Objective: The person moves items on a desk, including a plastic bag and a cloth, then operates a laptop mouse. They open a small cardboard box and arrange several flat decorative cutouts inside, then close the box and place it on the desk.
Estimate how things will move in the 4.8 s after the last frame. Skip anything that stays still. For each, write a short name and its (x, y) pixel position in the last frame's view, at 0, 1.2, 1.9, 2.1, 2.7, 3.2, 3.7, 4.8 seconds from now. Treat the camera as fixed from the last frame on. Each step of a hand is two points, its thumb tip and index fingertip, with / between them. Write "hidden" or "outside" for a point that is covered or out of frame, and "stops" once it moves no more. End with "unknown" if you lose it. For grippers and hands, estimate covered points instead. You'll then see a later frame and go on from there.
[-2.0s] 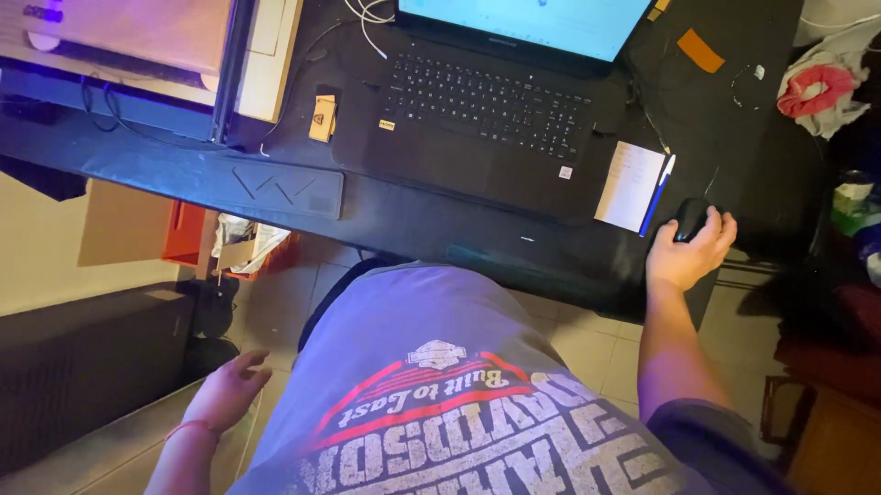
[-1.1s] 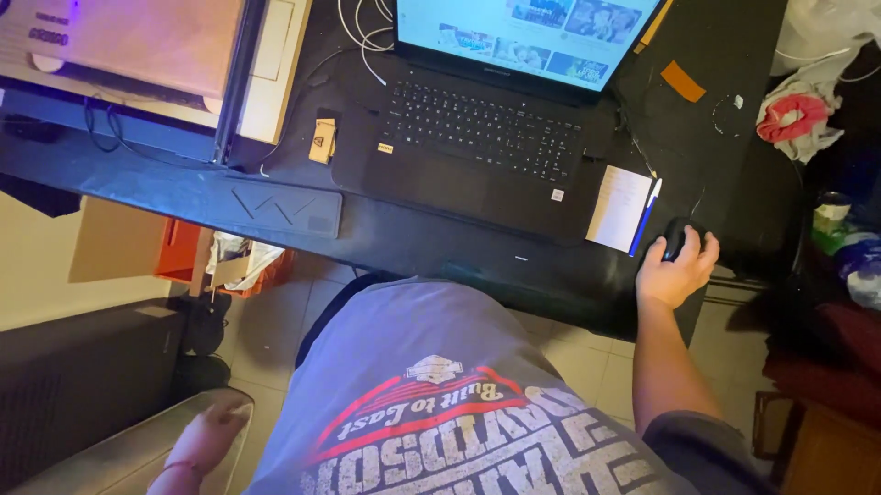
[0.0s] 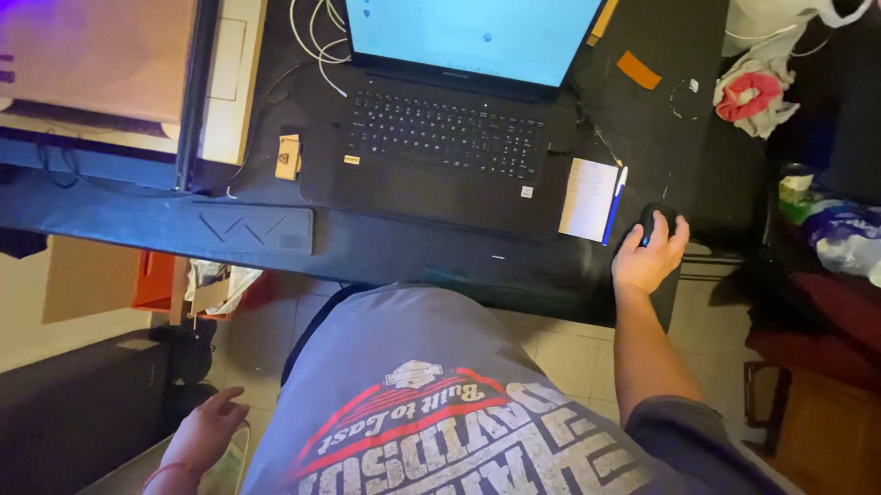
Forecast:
flat dark panel with zigzag slots: (248, 228) (248, 228) (248, 228) (248, 228) (248, 228) (248, 228) (264, 244) (750, 67)
left hand: (242, 411)/(244, 393) (260, 421)/(257, 439) (247, 401)/(245, 407) (255, 404)/(253, 411) (270, 423)/(272, 420) (197, 255)/(179, 238) (215, 272)/(215, 259) (321, 220)/(323, 216)
right hand: (642, 228)/(656, 215) (644, 232)/(688, 215) (535, 291)/(531, 285) (542, 288)/(535, 282) (491, 287)/(484, 283) (330, 253)/(342, 230) (333, 266)/(354, 253) (808, 105)/(843, 93)

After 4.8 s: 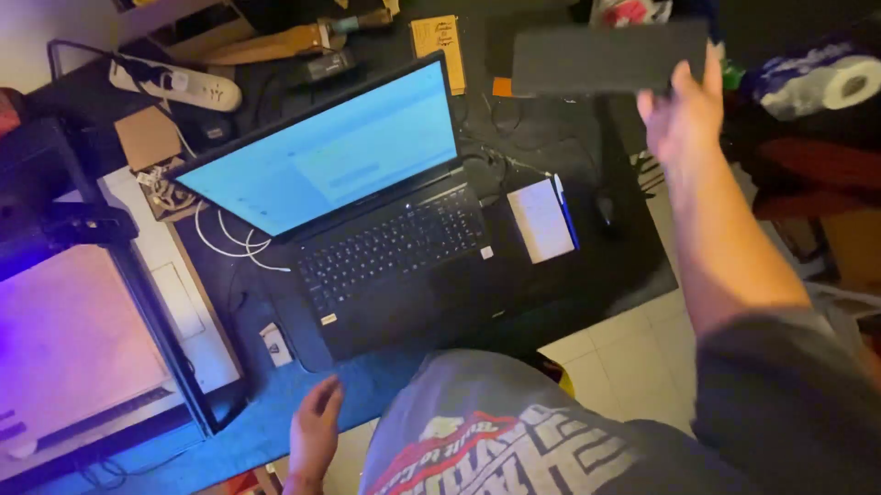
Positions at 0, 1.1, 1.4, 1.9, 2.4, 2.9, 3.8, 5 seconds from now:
small wooden box with hinged lid: (165, 182) (165, 182) (189, 184) (172, 177) (206, 280) (355, 434) (412, 432) (412, 400)
stack of wooden rings with paper labels: hidden (181, 197) (190, 194) (172, 185) (200, 287) (360, 442) (415, 437) (414, 402)
bunch of round decorative cutouts: hidden hidden hidden hidden hidden hidden (418, 418) (415, 389)
slotted wooden piece with curved fork: hidden (177, 183) (186, 183) (165, 174) (188, 281) (360, 440) (413, 436) (474, 361)
left hand: (340, 390)/(338, 379) (189, 246)/(193, 226) (186, 219)/(191, 215) (169, 227)/(169, 193) (207, 319)/(211, 314) (353, 477)/(361, 464) (422, 454)/(418, 454) (409, 427)/(417, 424)
right hand: (677, 63)/(701, 35) (652, 127)/(648, 115) (692, 266)/(684, 255) (593, 395)/(588, 384) (505, 380)/(508, 378) (369, 438)/(362, 437) (430, 431)/(423, 432) (503, 333)/(503, 331)

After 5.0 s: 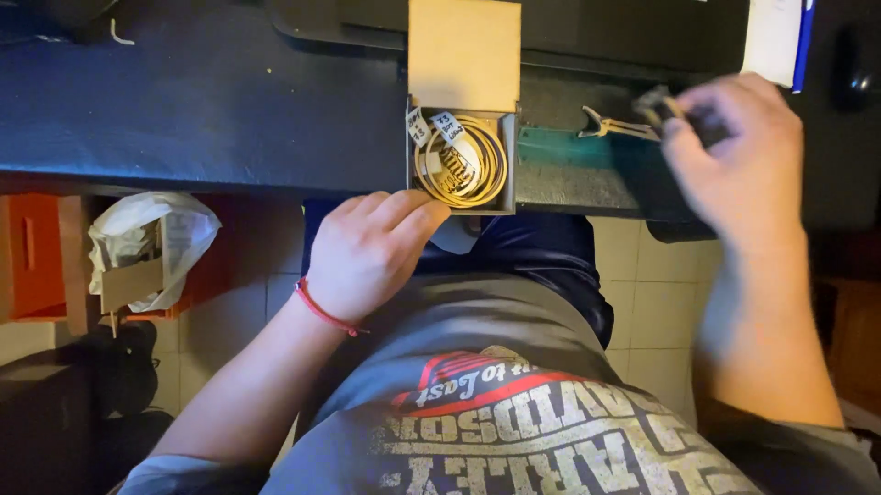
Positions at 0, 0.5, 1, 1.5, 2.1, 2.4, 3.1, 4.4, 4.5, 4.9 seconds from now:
small wooden box with hinged lid: (463, 151) (462, 132) (452, 124) (449, 129) (447, 147) (454, 153) (468, 138) stops
stack of wooden rings with paper labels: (461, 161) (455, 145) (433, 144) (444, 139) (449, 136) (541, 86) (705, 150) (680, 191) (669, 192) (657, 169)
bunch of round decorative cutouts: (456, 165) (456, 165) (456, 165) (456, 165) (456, 165) (456, 165) (478, 155) (459, 148) (451, 126) (280, 95)
small slotted wooden block: (661, 109) (685, 126) stops
left hand: (421, 212)/(442, 212) (428, 206)/(397, 206) (420, 198)/(400, 208) (420, 203)/(403, 207) (427, 198)/(417, 186) (413, 191)/(429, 190) (461, 149)/(481, 129) (430, 137)/(472, 125) (436, 108)/(473, 110) (259, 96)/(276, 39)
right hand: (674, 123)/(677, 118) (430, 198)/(463, 189) (436, 187)/(451, 151) (458, 166)/(444, 132) (465, 167)/(436, 92) (574, 94)/(585, 14) (746, 169)/(773, 101) (695, 222)/(717, 148) (683, 224)/(702, 151) (645, 214)/(658, 132)

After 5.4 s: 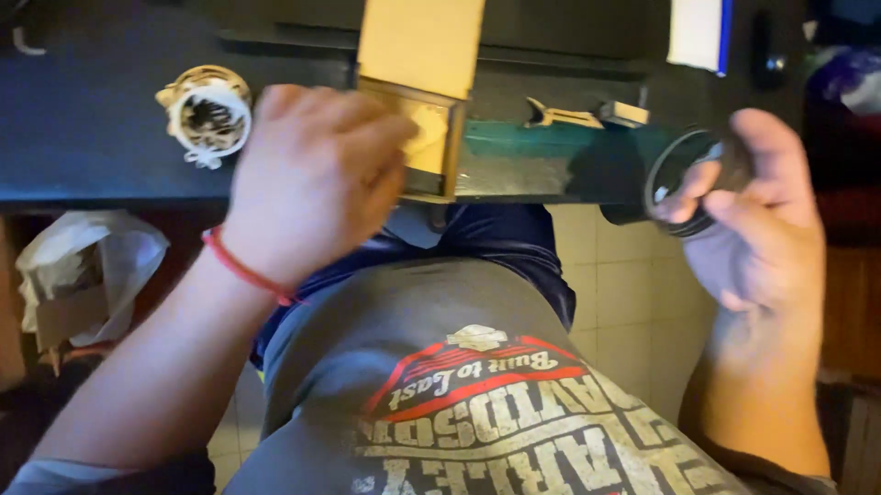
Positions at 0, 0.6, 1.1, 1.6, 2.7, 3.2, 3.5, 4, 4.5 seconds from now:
stack of wooden rings with paper labels: (695, 180) (651, 244) (661, 249) (611, 222) (412, 125) (413, 142) stops
small slotted wooden block: (624, 114) (624, 114) (631, 115) (348, 88) (245, 188) (306, 181) (417, 145) (414, 149) (413, 155)
left hand: (391, 150)/(407, 137) (552, 130)/(630, 86) (608, 101)/(604, 105) (326, 107)/(292, 115) (256, 213)/(242, 204) (308, 193)/(304, 182) (394, 138)/(390, 146) (399, 133)/(397, 133) (388, 125)/(385, 137)
right hand: (709, 206)/(743, 121) (668, 280)/(670, 203) (687, 273)/(705, 192) (649, 262)/(651, 175) (404, 204)/(364, 156) (459, 129)/(441, 125) (511, 151)/(500, 148) (513, 173)/(503, 169) (510, 174)/(499, 172)

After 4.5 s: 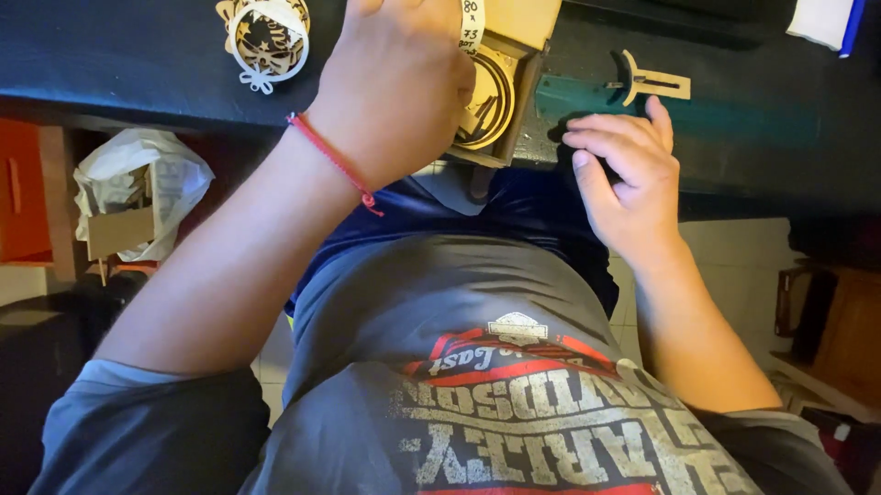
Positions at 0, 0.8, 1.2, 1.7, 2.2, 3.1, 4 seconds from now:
bunch of round decorative cutouts: (266, 37) (266, 37) (266, 37) (266, 37) (266, 37) (266, 37) (246, 33)
slotted wooden piece with curved fork: (651, 81) (642, 71) (447, 68) (450, 63) (449, 84) (465, 90) (526, 58)
small slotted wooden block: (480, 113) (443, 121) stops
left hand: (454, 76)/(448, 90) (421, 73)/(408, 94) (396, 81)/(388, 55) (413, 103)/(406, 75) (411, 112)/(411, 96) (276, 59)/(273, 48) (454, 144)/(430, 106)
right hand: (578, 150)/(566, 146) (668, 90)/(664, 66) (499, 88)/(493, 51) (504, 64)/(490, 36) (519, 54)/(494, 35) (511, 64)/(501, 67) (546, 45)/(557, 74)

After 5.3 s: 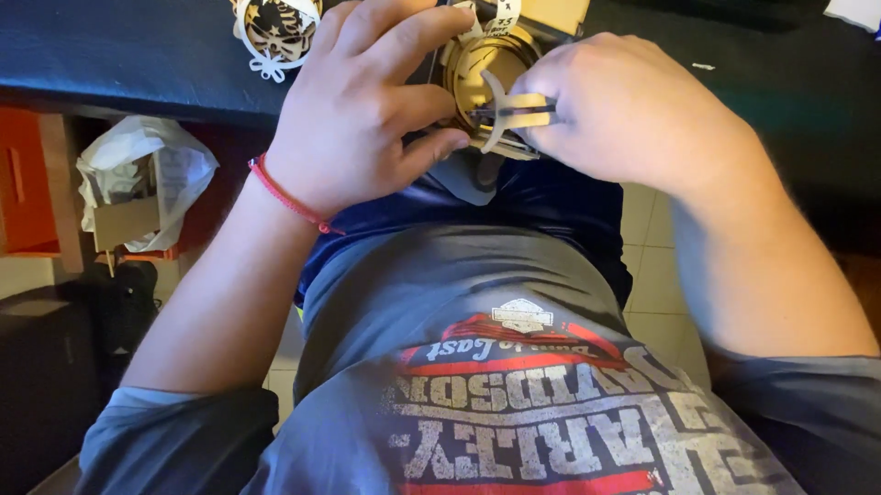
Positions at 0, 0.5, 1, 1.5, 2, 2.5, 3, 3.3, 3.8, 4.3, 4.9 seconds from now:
stack of wooden rings with paper labels: (494, 81) (494, 81) (494, 81) (494, 81) (494, 81) (494, 81) (487, 84) (492, 87) (476, 82) (466, 83) (466, 83)
slotted wooden piece with curved fork: (516, 111) (548, 104) (557, 58) (526, 116) (592, 95) (525, 114) (642, 9) (632, 50) (621, 49) (579, 51) (475, 54)
small slotted wooden block: hidden (505, 110) (498, 103) (486, 116) (494, 130) (493, 110) (573, 32) (579, 41) (565, 46) (522, 78) (489, 53)
left hand: (471, 135)/(445, 109) (479, 136)/(462, 123) (415, 104)/(410, 102) (403, 104)/(399, 99) (466, 132)/(468, 132) (436, 88)/(467, 78) (444, 46)/(451, 71) (455, 51)/(460, 64) (438, 109)/(460, 72) (468, 66)/(466, 40) (421, 69)/(431, 68)
right hand: (540, 124)/(541, 127) (532, 133)/(546, 132) (526, 97)/(539, 105) (513, 146)/(526, 127) (566, 120)/(555, 103) (510, 141)/(529, 149) (586, 49)/(592, 56) (579, 65)/(583, 50) (570, 71)/(576, 70) (539, 95)/(547, 94) (483, 99)/(507, 101)

